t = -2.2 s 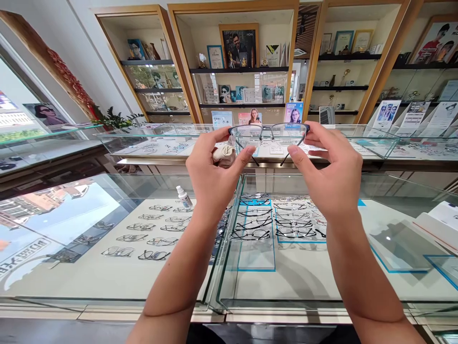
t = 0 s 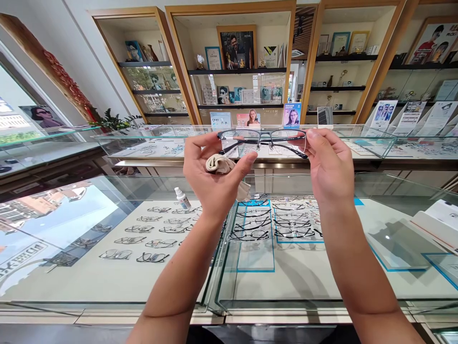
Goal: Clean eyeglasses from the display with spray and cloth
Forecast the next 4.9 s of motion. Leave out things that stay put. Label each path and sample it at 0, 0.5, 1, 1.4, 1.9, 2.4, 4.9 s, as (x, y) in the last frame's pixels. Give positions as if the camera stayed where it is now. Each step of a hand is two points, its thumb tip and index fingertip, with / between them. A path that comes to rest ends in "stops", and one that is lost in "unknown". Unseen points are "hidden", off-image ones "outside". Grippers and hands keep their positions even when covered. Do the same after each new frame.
black-framed eyeglasses: (263, 140) (262, 133) (264, 135) (273, 138) (280, 136) (275, 154) hidden
beige cleaning cloth: (223, 167) (237, 183) (244, 205) (243, 207) (242, 205) (214, 189) outside
left hand: (258, 152)/(223, 138) (242, 141)/(232, 134) (250, 135)/(262, 156) (258, 144)/(267, 164) (263, 146)/(266, 166) (237, 158)/(226, 167) outside
right hand: (308, 133)/(293, 135) (309, 134)/(298, 140) (275, 156)/(279, 149) (271, 163)/(273, 158) (280, 155)/(283, 154) (280, 160)/(281, 171) (223, 185)/(223, 188)

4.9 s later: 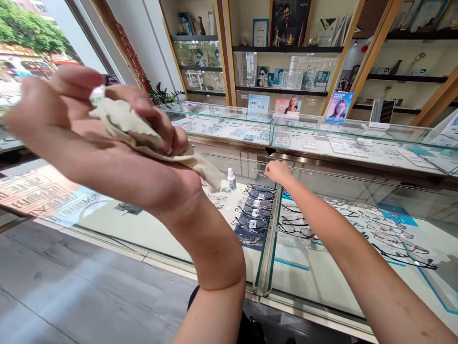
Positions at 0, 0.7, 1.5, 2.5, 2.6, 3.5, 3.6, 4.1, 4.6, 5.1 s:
beige cleaning cloth: (140, 134) (364, 234) (322, 226) (349, 244) stops
thin round metal eyeglasses: hidden (354, 192) (337, 199) (337, 204) (338, 203) (361, 195) (364, 196) (360, 198) (371, 199) (401, 196)
left hand: (44, 88)/(123, 81) (356, 189)/(335, 181) (311, 192)/(305, 184) (348, 212)/(331, 212) (347, 212)/(330, 211) (292, 185)/(302, 183) (297, 189)/(305, 194) (343, 220)/(345, 215) (345, 218)/(340, 214) (243, 166)/(233, 161)
right hand: (269, 173)/(268, 176) (363, 199)/(353, 197) (344, 209)/(335, 208) (343, 210)/(338, 209) (343, 211)/(338, 210) (367, 202)/(363, 206) (370, 202)/(367, 205) (377, 208)/(366, 208) (385, 204)/(376, 204) (404, 201)/(399, 201)

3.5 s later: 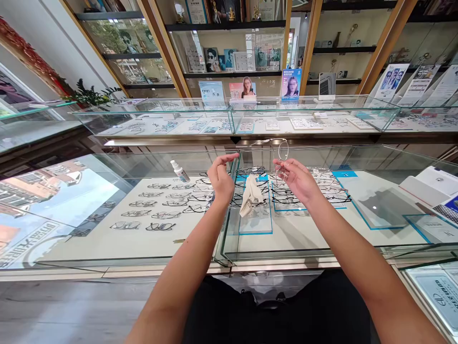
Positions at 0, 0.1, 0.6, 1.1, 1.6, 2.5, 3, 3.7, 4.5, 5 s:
thin round metal eyeglasses: (281, 159) (281, 158) (279, 161) (286, 159) (299, 151) (282, 159) (265, 170) (288, 161) (292, 164) (279, 164)
small white spray bottle: (180, 172) (180, 172) (180, 172) (180, 172) (175, 167) (240, 171) (249, 172) (252, 174) (254, 177) (263, 180)
left hand: (225, 163)/(236, 159) (230, 165)/(239, 168) (273, 183)/(275, 179) (273, 181)/(272, 179) (185, 156)/(173, 153) (226, 151)/(248, 176) (255, 164)/(253, 173) (260, 170)/(257, 175) (264, 175)/(262, 177) (273, 180)/(267, 180)
right hand: (282, 163)/(285, 168) (284, 162)/(287, 166) (282, 165)/(283, 168) (288, 160)/(287, 162) (300, 154)/(300, 156) (281, 166)/(282, 168) (264, 179)/(265, 182) (292, 161)/(291, 165) (296, 161)/(294, 168) (278, 169)/(279, 172)

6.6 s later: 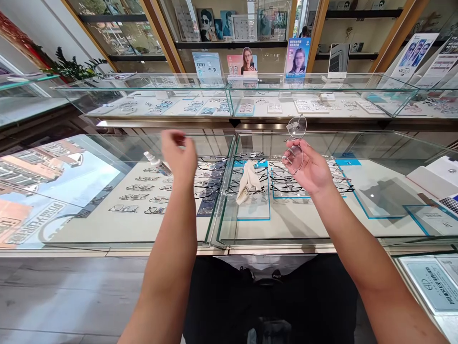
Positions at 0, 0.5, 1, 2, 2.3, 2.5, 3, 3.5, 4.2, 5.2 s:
beige cleaning cloth: (248, 181) (245, 185) (258, 171) (268, 162) (278, 177) (277, 179) (274, 181) (271, 182) (248, 169) (255, 168)
thin round metal eyeglasses: (295, 141) (292, 144) (279, 149) (289, 142) (280, 147) (278, 147) (275, 149) (273, 150) (260, 166) (262, 167)
left hand: (189, 141)/(183, 136) (252, 178)/(245, 178) (263, 161)/(250, 166) (256, 163)/(245, 170) (270, 163)/(261, 164) (276, 170)/(258, 162) (281, 172)/(278, 171) (263, 160)/(261, 178) (244, 147)/(256, 157) (268, 171)/(260, 159)
right hand: (298, 140)/(296, 145) (294, 142)/(293, 147) (282, 154)/(281, 158) (289, 146)/(290, 149) (279, 153)/(280, 156) (276, 156)/(276, 159) (273, 158)/(273, 163) (277, 157)/(276, 163) (265, 173)/(267, 180) (265, 170)/(268, 174)

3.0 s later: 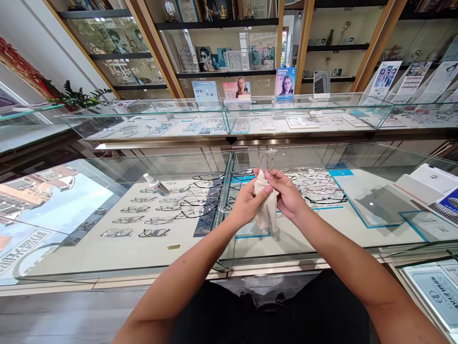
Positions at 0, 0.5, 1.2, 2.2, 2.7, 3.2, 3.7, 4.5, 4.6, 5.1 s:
beige cleaning cloth: (266, 198) (263, 199) (243, 187) (250, 186) (248, 195) (252, 187) (250, 187) (248, 192) (245, 197) (171, 216)
thin round metal eyeglasses: (268, 166) (266, 167) (255, 182) (257, 183) (254, 185) (259, 182) (258, 181) (257, 187) (254, 188) (272, 177)
left hand: (275, 187)/(272, 186) (257, 177)/(257, 194) (240, 166)/(251, 173) (263, 187)/(256, 176) (254, 173)/(252, 178) (264, 186)/(258, 177) (263, 184)/(258, 177) (260, 180)/(254, 182) (251, 174)/(249, 185) unknown
right hand: (266, 174)/(267, 179) (270, 174)/(270, 179) (260, 189)/(263, 195) (260, 186)/(263, 190) (253, 191)/(261, 196) (260, 184)/(266, 190) (258, 187)/(262, 193) (255, 196)/(256, 200) (251, 202)/(255, 204) (277, 176)/(276, 181)

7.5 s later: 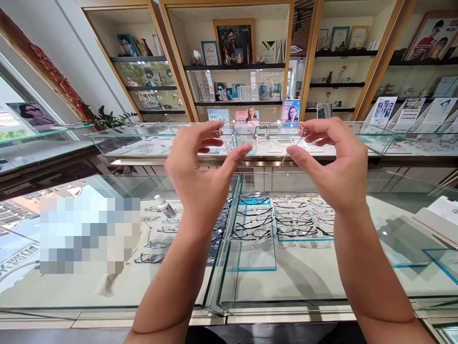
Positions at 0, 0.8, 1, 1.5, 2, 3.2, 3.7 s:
right hand: (289, 147)/(297, 130) (293, 143)/(299, 124) (291, 145)/(298, 125) (293, 143)/(298, 122) (299, 138)/(297, 124) (305, 132)/(294, 125) (306, 129)/(296, 130)

